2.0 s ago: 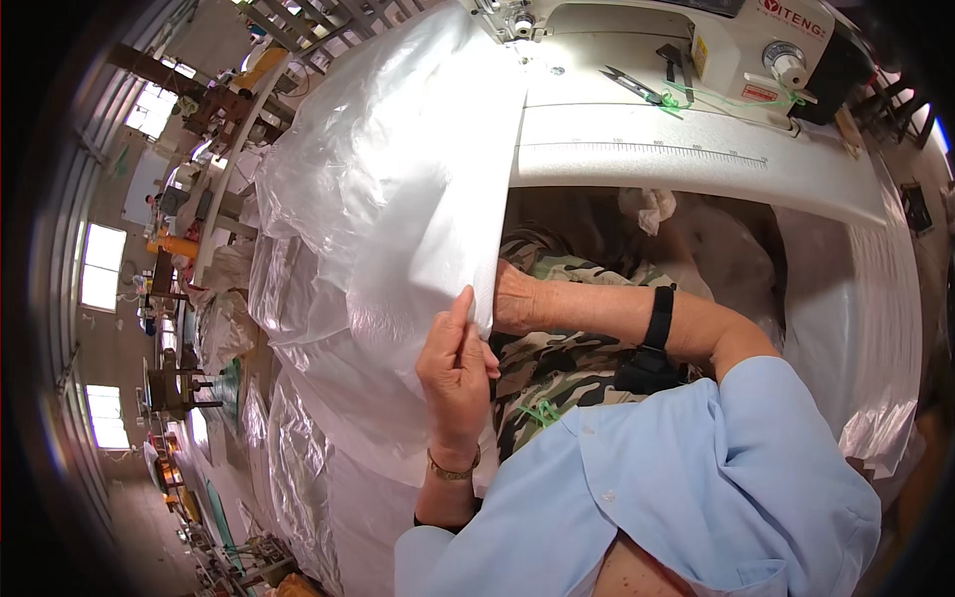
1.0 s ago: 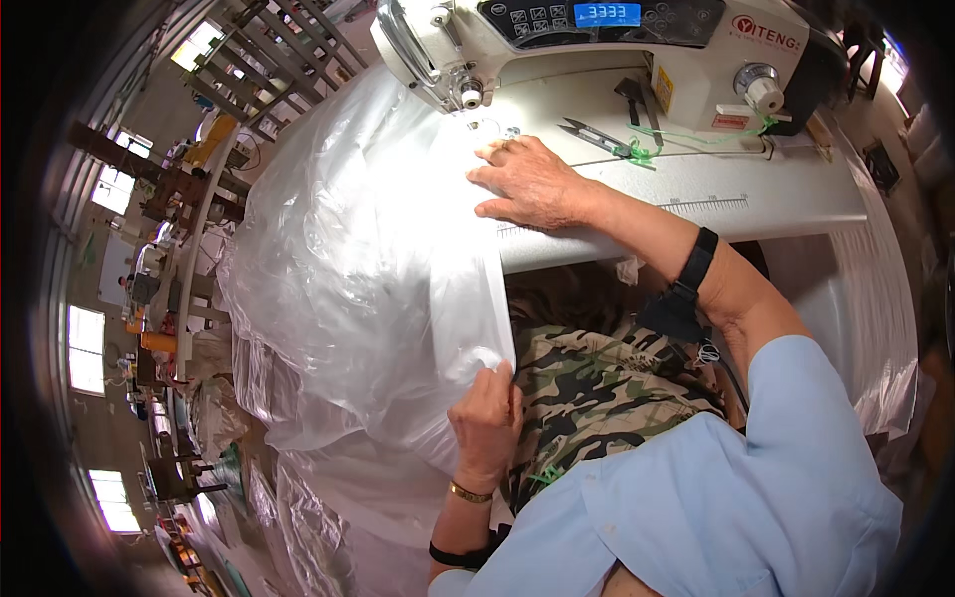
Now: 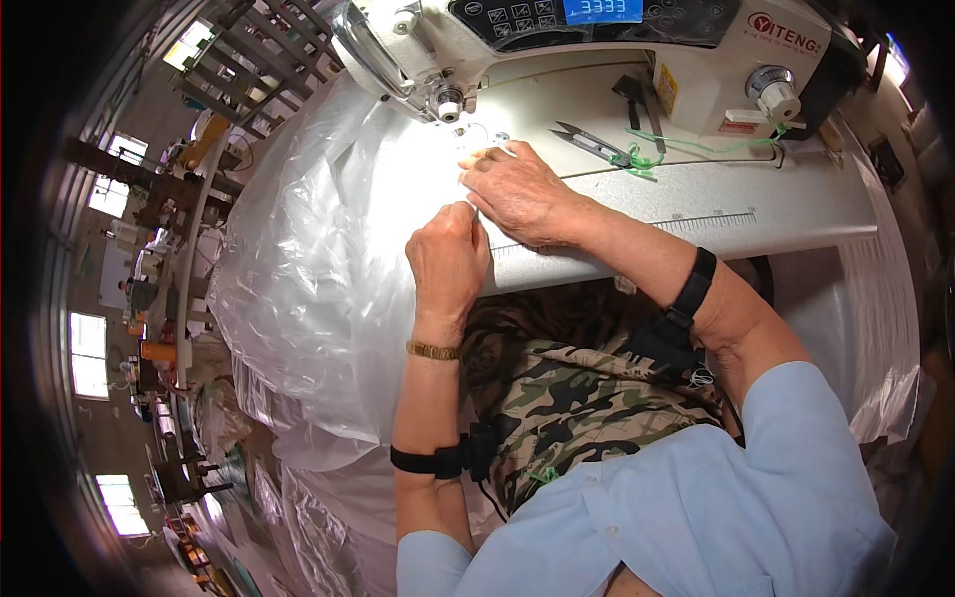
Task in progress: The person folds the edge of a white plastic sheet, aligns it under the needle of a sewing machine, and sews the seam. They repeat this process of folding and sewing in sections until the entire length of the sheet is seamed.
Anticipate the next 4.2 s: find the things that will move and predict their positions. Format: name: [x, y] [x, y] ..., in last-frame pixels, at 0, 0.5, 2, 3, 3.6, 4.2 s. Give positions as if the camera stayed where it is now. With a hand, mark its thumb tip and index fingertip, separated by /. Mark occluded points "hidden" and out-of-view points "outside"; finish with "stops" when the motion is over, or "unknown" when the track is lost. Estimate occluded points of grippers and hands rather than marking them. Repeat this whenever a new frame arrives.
white plastic bag with clear liner: [340, 269] [326, 269] [313, 282] [342, 388] [378, 381] [344, 404]
black thread snips with green cord: [595, 145] [595, 145] [463, 157] [565, 137] stops
left hand: [471, 224]/[467, 224] [454, 194]/[455, 188] [408, 190]/[411, 177] [451, 308]/[444, 290] [481, 419]/[468, 446] [421, 506]/[419, 485]
right hand: [472, 197]/[474, 185] [491, 173]/[497, 164] [471, 171]/[477, 146] [440, 204]/[433, 190] [435, 200]/[431, 184] [415, 199]/[422, 161]

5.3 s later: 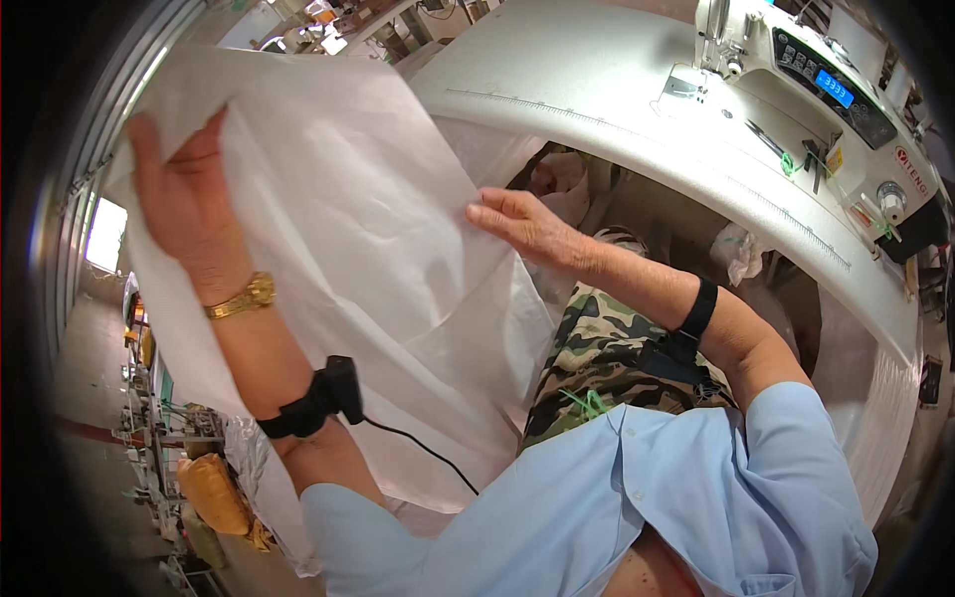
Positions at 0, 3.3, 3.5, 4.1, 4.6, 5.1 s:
white plastic bag with clear liner: [366, 261] [428, 251] [409, 245] [472, 246] [588, 254] [573, 260]
left hand: [138, 134]/[159, 108] outside outside [269, 59]/[249, 84] [697, 154]/[710, 105] [675, 145]/[678, 129]
right hand: [466, 210]/[461, 226] [557, 239]/[567, 230] [556, 292]/[559, 278] [736, 199]/[740, 205] [702, 126]/[716, 136] [673, 190]/[633, 180]

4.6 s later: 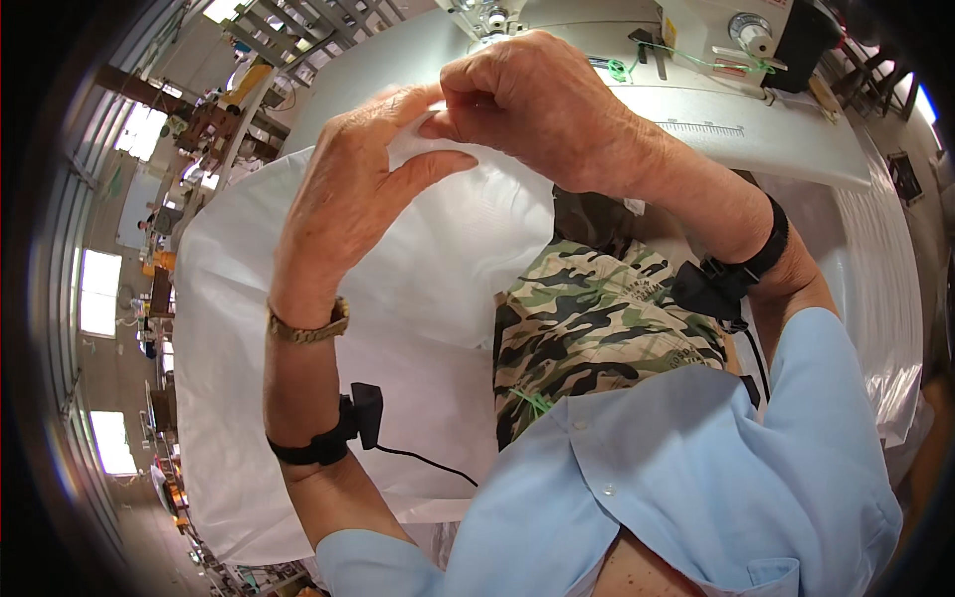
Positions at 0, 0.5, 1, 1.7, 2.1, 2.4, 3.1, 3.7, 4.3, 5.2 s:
white plastic bag with clear liner: [403, 313] [390, 328] [379, 332] [342, 301] [540, 281] [564, 271] [556, 284] stops
white woven plastic sheet: hidden hidden hidden [871, 303] [871, 303] [871, 303] [861, 309] [862, 306] [876, 308] [849, 309]
left hand: [455, 153]/[440, 97] [409, 174]/[405, 156] [299, 201]/[291, 184] [150, 200]/[142, 180] [548, 184]/[538, 199] [589, 191]/[578, 211] [585, 200]/[577, 220] [588, 206]/[579, 225] [586, 206]/[578, 226] [584, 191]/[573, 212]
right hand: [443, 124]/[476, 115] [471, 193]/[438, 205] [483, 296]/[501, 301] [543, 395]/[571, 360] [728, 289]/[732, 289] [801, 398]/[805, 403] [793, 404]/[786, 408] [859, 409]/[852, 410] [767, 349]/[757, 346] [854, 438]/[848, 433]

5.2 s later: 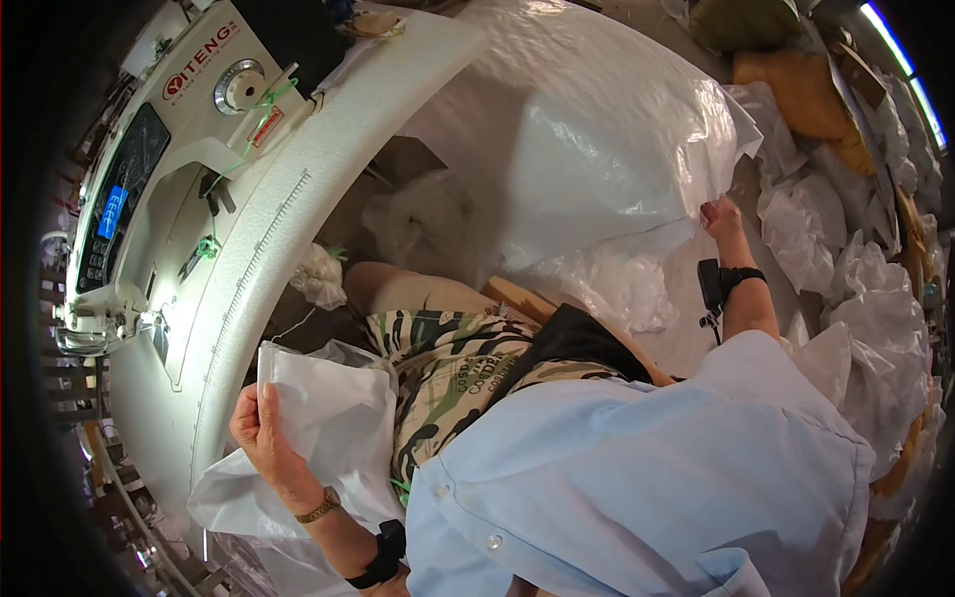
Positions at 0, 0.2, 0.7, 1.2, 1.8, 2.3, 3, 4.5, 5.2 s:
white plastic bag with clear liner: [328, 448] [326, 449] [334, 471] [244, 544] [241, 560] [241, 547] [241, 547] [326, 577] [318, 456]
white woven plastic sheet: [589, 134] [591, 138] [601, 131] [425, 224] [349, 444] outside [233, 456] [207, 472] [190, 486]
left hand: [265, 382]/[279, 400] [265, 381]/[279, 399] [275, 442]/[282, 436] [282, 349]/[221, 308] [335, 382]/[305, 324] [252, 592]/[235, 584] [252, 584]/[262, 588] outside [206, 358]/[208, 360]
right hand: [719, 191]/[709, 194] [740, 183]/[730, 181] [652, 84]/[646, 84] [453, 443]/[464, 448] outside outside [285, 317]/[298, 330] [235, 424]/[202, 393] [214, 325]/[208, 316]

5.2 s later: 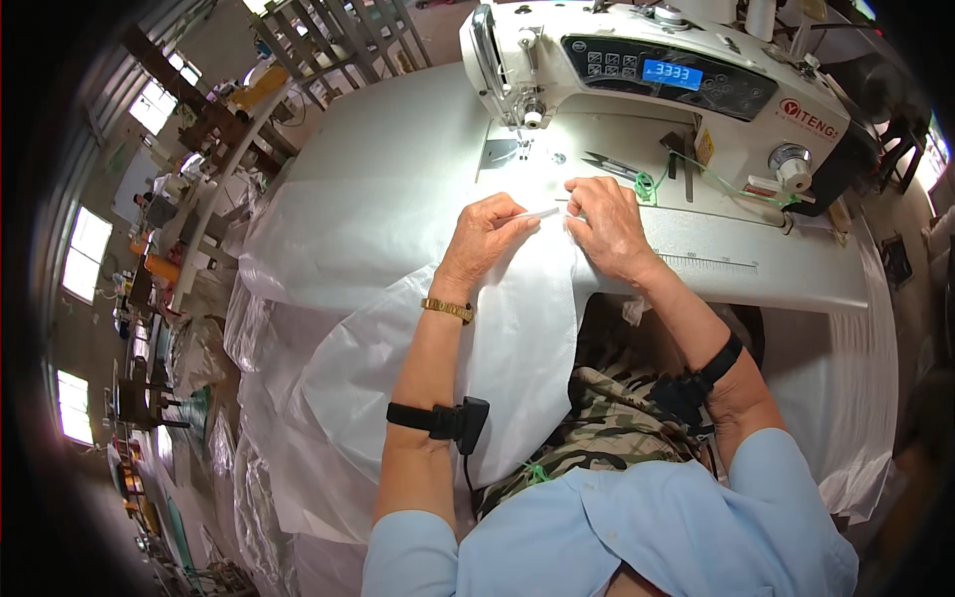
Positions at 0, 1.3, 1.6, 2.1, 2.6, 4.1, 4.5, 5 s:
white plastic bag with clear liner: [477, 366] [465, 399] [466, 405] [471, 399] [444, 412] [456, 408] [467, 387] [464, 355]
white woven plastic sheet: [366, 246] [318, 302] [311, 307] [310, 309] [274, 306] [330, 302] [335, 285] [337, 252]
left hand: [535, 224]/[529, 224] [526, 271]/[515, 266] [534, 278]/[519, 272] [528, 281]/[505, 276] [398, 332]/[383, 344] [554, 246]/[531, 281] [564, 211]/[531, 235] [569, 183]/[551, 182]
right hand: [572, 220]/[576, 209] [562, 271]/[552, 270] [536, 291]/[542, 260] [540, 279]/[547, 272] [593, 265]/[592, 262] [559, 331]/[580, 262] [568, 313]/[592, 252] [550, 215]/[539, 229]

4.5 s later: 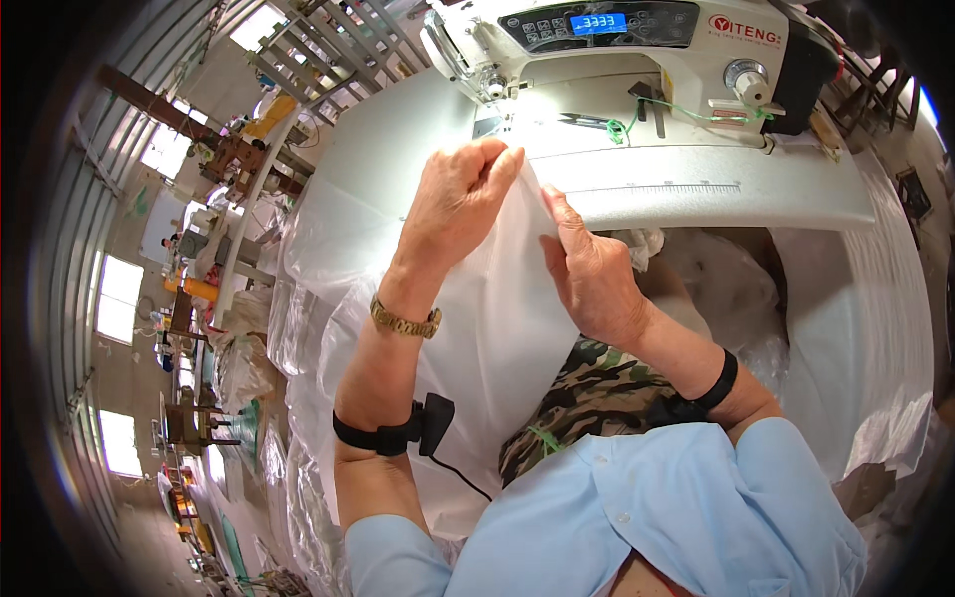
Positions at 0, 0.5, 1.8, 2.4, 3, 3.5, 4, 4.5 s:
white plastic bag with clear liner: [477, 336] [473, 305] [478, 278] [432, 284] [456, 270] [465, 258] [462, 262] [453, 266]
white woven plastic sheet: [343, 239] [348, 223] [355, 227] [348, 234] [348, 228] [351, 218] [351, 210] [350, 210]
left hand: [519, 152]/[500, 179] [530, 134]/[519, 138] [527, 136]/[519, 145] [540, 181]/[524, 161] [517, 177]/[511, 149] [511, 166]/[508, 152] [503, 161]/[504, 146] [489, 177]/[499, 156]
right hand: [548, 245]/[553, 184] [524, 167]/[523, 184] [537, 148]/[535, 146] [529, 154]/[523, 144] [520, 156]/[517, 141] [517, 151]/[525, 145] [520, 108]/[517, 102] [519, 108]/[516, 107]

